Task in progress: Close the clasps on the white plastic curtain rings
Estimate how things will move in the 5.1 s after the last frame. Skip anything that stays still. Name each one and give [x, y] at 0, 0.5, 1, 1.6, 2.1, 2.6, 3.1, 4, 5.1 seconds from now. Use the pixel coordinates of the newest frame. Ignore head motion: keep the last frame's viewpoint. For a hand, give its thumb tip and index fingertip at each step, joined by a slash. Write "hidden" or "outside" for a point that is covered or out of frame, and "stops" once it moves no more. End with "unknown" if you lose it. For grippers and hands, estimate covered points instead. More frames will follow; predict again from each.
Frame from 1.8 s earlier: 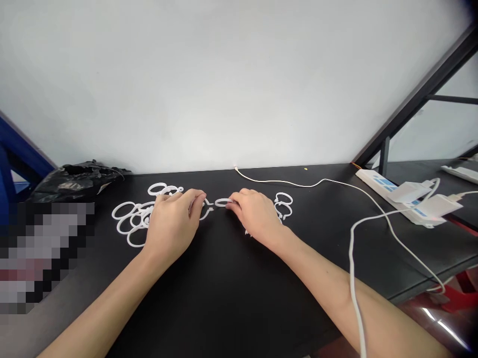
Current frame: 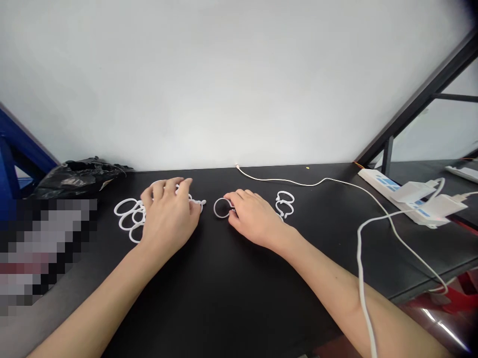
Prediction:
white plastic curtain ring: [222, 208] [212, 210] [213, 208] [213, 204] [213, 206] [208, 201] [193, 203] [189, 192] [189, 192]
white plastic curtain ring: hidden hidden hidden hidden hidden hidden hidden [242, 227] [212, 205]
left hand: [193, 198]/[194, 181] [216, 216]/[216, 200] [220, 215]/[217, 204] [217, 210]/[217, 198] [219, 212]/[219, 199] [210, 205]/[213, 188] [197, 204]/[191, 192] [229, 227]/[236, 227] [220, 209]/[215, 189]
right hand: [234, 210]/[226, 201] [222, 209]/[215, 199] [223, 202]/[214, 201] [225, 200]/[216, 198] [226, 198]/[219, 201] [224, 202]/[218, 200] [230, 200]/[232, 199] [233, 190]/[234, 195] [228, 198]/[215, 199]

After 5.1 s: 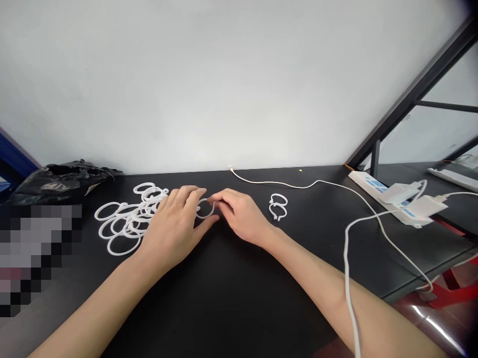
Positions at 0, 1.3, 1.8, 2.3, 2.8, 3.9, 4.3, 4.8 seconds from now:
white plastic curtain ring: [204, 209] [185, 215] [185, 215] [185, 215] [185, 215] [185, 215] hidden hidden
white plastic curtain ring: hidden [244, 230] [234, 226] [221, 223] [205, 203] hidden hidden hidden
white plastic curtain ring: [279, 200] [279, 200] [279, 200] [279, 200] [279, 200] [279, 200] [279, 200] [229, 205]
white plastic curtain ring: [278, 211] [278, 211] [278, 211] [278, 211] [278, 211] [276, 212] [239, 223] [239, 223]
left hand: [213, 213]/[207, 192] [186, 195]/[186, 184] [212, 227]/[227, 227] [215, 226]/[215, 231] [206, 205]/[204, 211] [156, 193]/[144, 208] [202, 209]/[209, 205] [211, 221]/[216, 217]
right hand: [220, 202]/[207, 203] [223, 200]/[228, 206] [228, 185]/[221, 192] [221, 193]/[217, 200] [216, 201]/[208, 195] [254, 179]/[255, 187] [245, 171]/[233, 181] [226, 202]/[220, 200]

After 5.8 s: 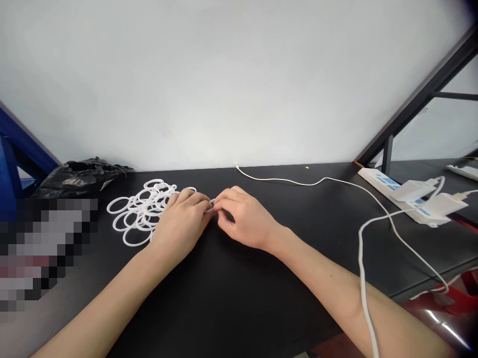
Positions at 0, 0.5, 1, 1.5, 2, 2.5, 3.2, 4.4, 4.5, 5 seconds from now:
white plastic curtain ring: [211, 204] [213, 195] [212, 199] [212, 200] [198, 193] hidden hidden hidden hidden hidden
white plastic curtain ring: [246, 216] [246, 216] [246, 216] [246, 216] [246, 216] [246, 216] [218, 213] [210, 200] [210, 200] hidden
left hand: [212, 209]/[209, 212] [211, 205]/[212, 210] [215, 207]/[213, 211] [216, 208]/[212, 215] [205, 198]/[199, 209] [188, 192]/[181, 197] [219, 213]/[216, 216] [217, 206]/[212, 213] [218, 205]/[212, 213] [179, 188]/[173, 203]
right hand: [221, 211]/[214, 216] [224, 199]/[216, 192] [226, 197]/[216, 196] [227, 196]/[218, 198] [228, 197]/[225, 188] [235, 181]/[235, 193] [220, 200]/[219, 207] [225, 196]/[214, 198] [225, 197]/[215, 199] [219, 204]/[212, 202]

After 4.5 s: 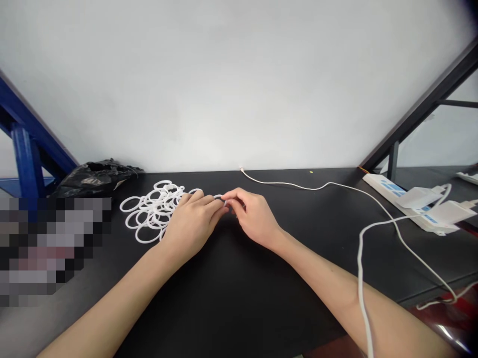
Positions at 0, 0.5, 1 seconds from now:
left hand: [225, 207]/[218, 214] [188, 189]/[181, 203] [207, 202]/[194, 188]
right hand: [231, 199]/[221, 201] [225, 206]/[219, 203] [227, 208]/[225, 203]

